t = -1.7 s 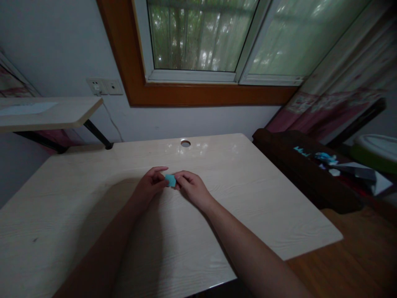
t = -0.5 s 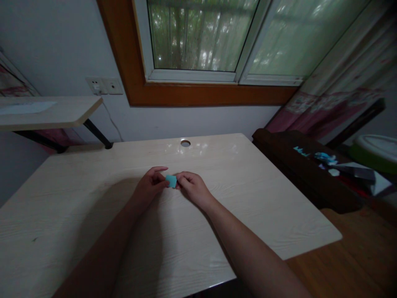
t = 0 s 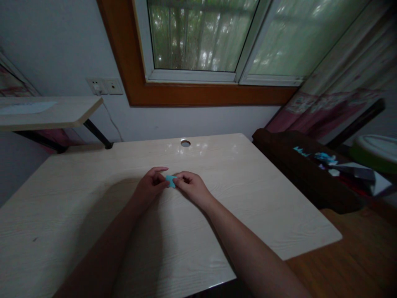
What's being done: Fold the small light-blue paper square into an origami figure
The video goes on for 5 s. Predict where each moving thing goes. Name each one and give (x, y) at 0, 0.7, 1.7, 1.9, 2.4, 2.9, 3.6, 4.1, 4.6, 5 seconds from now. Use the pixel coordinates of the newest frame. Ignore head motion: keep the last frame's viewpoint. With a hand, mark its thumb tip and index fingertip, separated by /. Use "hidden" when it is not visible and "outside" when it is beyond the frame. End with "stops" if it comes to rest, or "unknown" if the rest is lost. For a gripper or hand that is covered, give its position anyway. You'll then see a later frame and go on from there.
right hand: (174, 180)/(174, 183) (175, 182)/(172, 185) (178, 177)/(175, 179) (178, 176)/(175, 179) (174, 182)/(172, 183) (173, 188)/(172, 188) (178, 185)/(172, 189) stops

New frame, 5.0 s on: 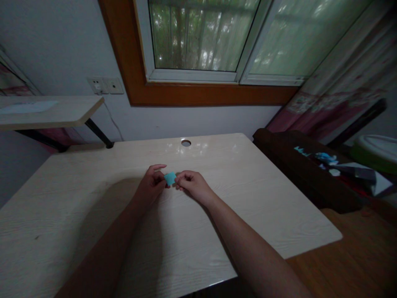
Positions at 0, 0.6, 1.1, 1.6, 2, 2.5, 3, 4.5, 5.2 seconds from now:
left hand: (168, 181)/(166, 168) (171, 181)/(169, 182) (167, 177)/(168, 181) (168, 178)/(169, 184) stops

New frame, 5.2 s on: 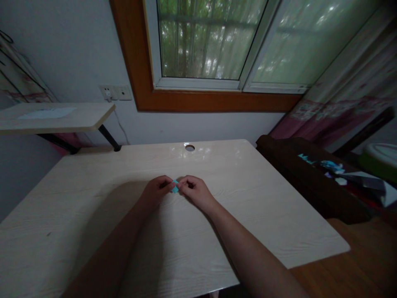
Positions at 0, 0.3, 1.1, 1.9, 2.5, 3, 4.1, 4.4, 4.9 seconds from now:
right hand: (178, 185)/(178, 188) (178, 186)/(178, 188) (181, 183)/(180, 186) (181, 184)/(180, 186) (182, 181)/(182, 184) (178, 183)/(177, 186) (183, 179)/(183, 183) stops

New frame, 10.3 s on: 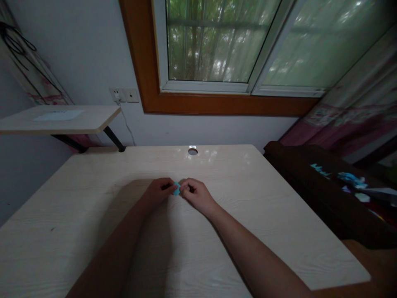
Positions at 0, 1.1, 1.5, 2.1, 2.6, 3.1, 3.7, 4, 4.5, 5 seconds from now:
right hand: (183, 190)/(181, 192) (183, 190)/(181, 191) (182, 189)/(181, 191) (185, 189)/(182, 188) (182, 189)/(180, 191) (184, 188)/(183, 189) (185, 185)/(182, 186) (187, 189)/(183, 189) (188, 182)/(185, 184) (186, 184)/(183, 186)

